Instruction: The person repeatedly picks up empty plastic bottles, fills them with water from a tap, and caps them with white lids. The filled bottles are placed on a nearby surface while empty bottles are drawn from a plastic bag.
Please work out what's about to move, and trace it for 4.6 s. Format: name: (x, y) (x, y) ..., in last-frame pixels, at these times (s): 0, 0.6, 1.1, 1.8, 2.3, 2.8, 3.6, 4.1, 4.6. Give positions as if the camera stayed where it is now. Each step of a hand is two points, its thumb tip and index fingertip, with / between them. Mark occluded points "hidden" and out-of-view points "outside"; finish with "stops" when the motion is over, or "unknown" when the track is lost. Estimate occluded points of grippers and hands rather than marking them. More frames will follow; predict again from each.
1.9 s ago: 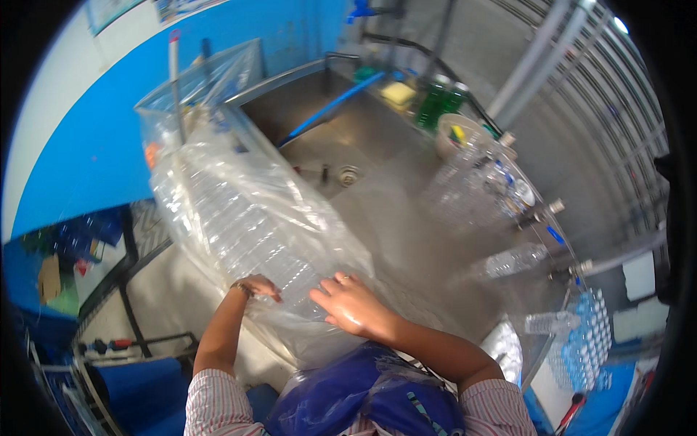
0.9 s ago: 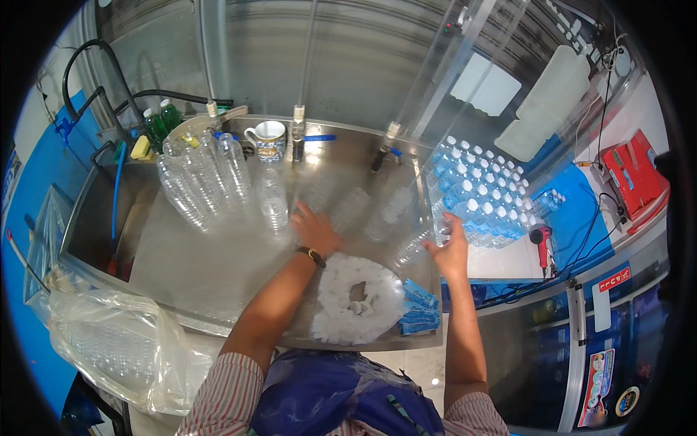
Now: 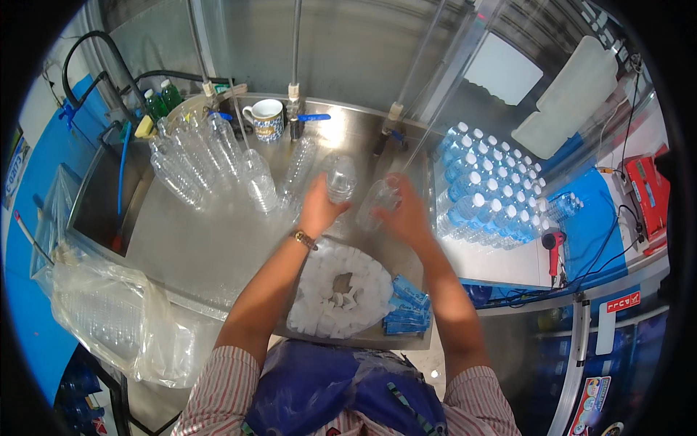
clear plastic bottle: (340, 180) (340, 184) (340, 184) (340, 184) (340, 184) (343, 192) (337, 209) stops
clear plastic bottle: (379, 203) (388, 198) (373, 209) (426, 244) (391, 203) (380, 203) stops
white bottle cap: hidden hidden (332, 235) (378, 220) hidden hidden (353, 196) (353, 196) (360, 192)
blue label sleeve: hidden hidden hidden hidden hidden hidden (362, 255) (370, 195) (342, 212)
left hand: (348, 206)/(328, 176) (343, 297)/(346, 294) (332, 230)/(337, 230) (375, 213)/(382, 215) (362, 208)/(373, 191) (346, 175)/(356, 158) (357, 267)/(362, 246) (351, 221)/(336, 173) (352, 233)/(338, 183)
right hand: (376, 209)/(390, 175) (389, 202)/(404, 174) (388, 194)/(400, 170) (420, 215)/(404, 220) (385, 211)/(403, 184) (404, 260)/(409, 245) (368, 258)/(375, 245) (378, 203)/(378, 192) (348, 201)/(349, 179)

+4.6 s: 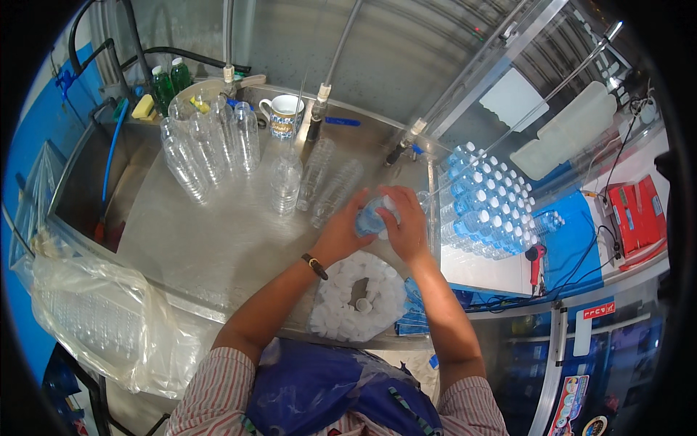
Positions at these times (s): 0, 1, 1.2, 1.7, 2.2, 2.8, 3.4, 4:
clear plastic bottle: (372, 218) (407, 312) (405, 288) (398, 279) (445, 295) (522, 234) (525, 221) hidden
white bottle cap: (389, 203) (470, 259) (449, 242) (468, 264) (481, 279) (534, 224) hidden hidden
blue label sleeve: (370, 220) (419, 303) (407, 285) (397, 278) (440, 297) (520, 236) hidden hidden
left hand: (373, 240)/(365, 191) (366, 339)/(411, 333) (380, 336)/(402, 303) (375, 320)/(371, 276) (428, 325)/(431, 279) (438, 323)/(440, 304) (430, 318)/(434, 299) (299, 278)/(302, 251)
right hand: (380, 211)/(384, 190) (479, 258)/(452, 242) (454, 235)/(446, 240) (450, 235)/(442, 247) (475, 274)/(480, 275) (531, 229)/(537, 233) (529, 221)/(534, 213) (353, 303)/(357, 291)

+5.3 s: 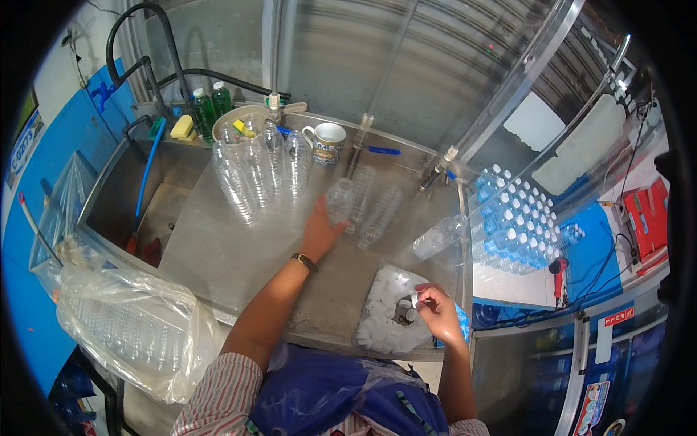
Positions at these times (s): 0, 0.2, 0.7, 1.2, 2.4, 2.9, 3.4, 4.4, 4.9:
clear plastic bottle: (340, 203) (339, 202) (338, 203) (339, 203) (329, 226) (338, 259) (344, 251) (339, 264) (269, 220)
clear plastic bottle: (360, 196) (360, 196) (360, 196) (360, 196) (360, 196) (360, 196) (353, 194) (339, 200) (344, 180)
white bottle cap: (417, 299) (386, 302) (360, 315) (356, 316) hidden (339, 209) (344, 248) (350, 254) (272, 204)
left hand: (346, 223)/(323, 192) (345, 223)/(322, 192) (345, 225)/(322, 193) (345, 224)/(324, 193) (337, 249)/(321, 217) (328, 270)/(330, 237) (343, 209)/(360, 194) (340, 285)/(333, 242) (284, 237)/(264, 212)
right hand: (415, 306)/(418, 303) (388, 306)/(391, 301) (354, 320)/(350, 309) (355, 323)/(347, 311) (331, 202)/(325, 200) (338, 207)/(330, 202) (341, 262)/(336, 241) (338, 207)/(350, 176) (341, 188)/(359, 158)

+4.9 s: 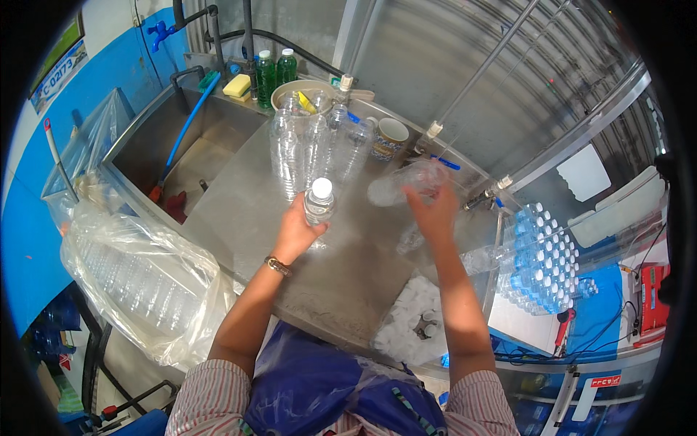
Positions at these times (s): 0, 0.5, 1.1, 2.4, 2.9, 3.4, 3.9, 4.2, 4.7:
clear plastic bottle: (318, 204) (317, 204) (318, 204) (340, 226) (391, 301) (428, 303) (450, 249) stops
clear plastic bottle: (406, 183) (399, 196) (385, 214) (391, 205) stops
white bottle cap: (321, 187) (321, 188) (321, 186) (355, 203) (438, 257) (454, 246) (463, 239) (468, 242) (468, 242)
blue label sleeve: hidden hidden hidden hidden hidden hidden (458, 324) (459, 324) (450, 308)
left hand: (326, 223)/(311, 194) (326, 223)/(314, 195) (325, 224)/(313, 193) (344, 254)/(332, 224) (391, 324)/(401, 292) (395, 319)/(409, 286) (443, 270)/(444, 236) (430, 282)/(423, 260) (450, 307)/(456, 304)
right hand: (400, 190)/(424, 164) (393, 198)/(415, 177) (400, 189)/(407, 182) (391, 204)/(424, 181) (445, 255)/(429, 245) (458, 281)/(450, 291) (461, 329)/(465, 322) (467, 329)/(467, 322) (457, 303)/(466, 300)

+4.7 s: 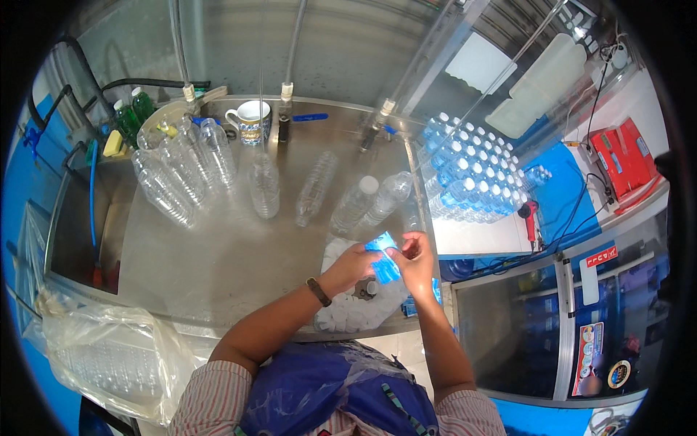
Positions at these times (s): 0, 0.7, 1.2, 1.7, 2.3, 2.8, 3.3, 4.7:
clear plastic bottle: (354, 206) (355, 191) (357, 203) (470, 217) (461, 215) stops
clear plastic bottle: (389, 197) hidden hidden (385, 195) (387, 191) (369, 204) (354, 221) (355, 220)
clear plastic bottle: (316, 189) (316, 189) (316, 189) (316, 189) (316, 189) (316, 189) (322, 173) (402, 192)
white bottle cap: (368, 184) (369, 187) (370, 190) (486, 203) (476, 205) stops
blue label sleeve: (383, 257) (358, 187) (352, 204) (470, 216) (459, 216) stops
blue label sleeve: hidden hidden hidden (366, 201) (366, 198) (350, 207) (323, 192) (347, 171)
left hand: (380, 256)/(388, 251) (369, 210)/(350, 165) (362, 226)/(350, 183) (380, 222)/(367, 184) (380, 217)/(367, 186) (369, 228)/(354, 197) (321, 208)/(325, 185) (357, 185)/(352, 179)
right hand: (387, 250)/(395, 242) (375, 198)/(374, 182) (366, 197)/(367, 180) (477, 201)/(486, 197) (364, 277)/(364, 271) (358, 286)/(359, 279) (373, 203)/(368, 198) (396, 197)/(422, 173)

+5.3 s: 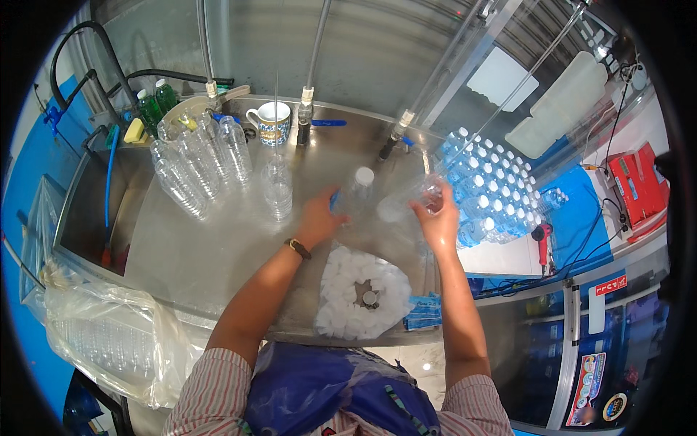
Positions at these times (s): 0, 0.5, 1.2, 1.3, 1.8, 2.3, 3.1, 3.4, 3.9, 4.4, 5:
clear plastic bottle: (355, 193) (349, 189) (349, 189) (349, 189) (349, 189) (349, 189) (349, 186) (363, 199) (351, 278) (369, 273) (487, 256)
clear plastic bottle: (412, 199) (410, 193) (430, 231) (438, 232) (393, 216) (401, 208) stops
white bottle cap: (364, 175) (361, 167) (361, 167) (361, 167) (361, 167) (361, 167) (361, 170) (390, 159) hidden hidden (513, 243)
blue label sleeve: (333, 201) (319, 228) (328, 238) (327, 239) (335, 236) (366, 229) (346, 189) (359, 206) (355, 276) (366, 275) (489, 255)
blue label sleeve: hidden hidden hidden hidden hidden (331, 219) hidden hidden hidden hidden (355, 298)
left hand: (347, 220)/(338, 189) (323, 216)/(325, 210) (319, 226)/(329, 219) (323, 229)/(329, 219) (343, 233)/(340, 225) (354, 232)/(339, 212) (356, 205)/(342, 170) (359, 246)/(352, 208) (331, 319)/(358, 290) (351, 317)/(352, 274) (356, 279)/(360, 274)
right hand: (412, 202)/(435, 178) (406, 200)/(431, 175) (423, 218)/(398, 219) (430, 215)/(402, 213) (398, 211)/(425, 190) (378, 214)/(379, 213) (356, 176)/(356, 158) (391, 163)/(386, 149) (397, 210)/(391, 206) (414, 231)/(408, 237) (502, 234)/(512, 242)

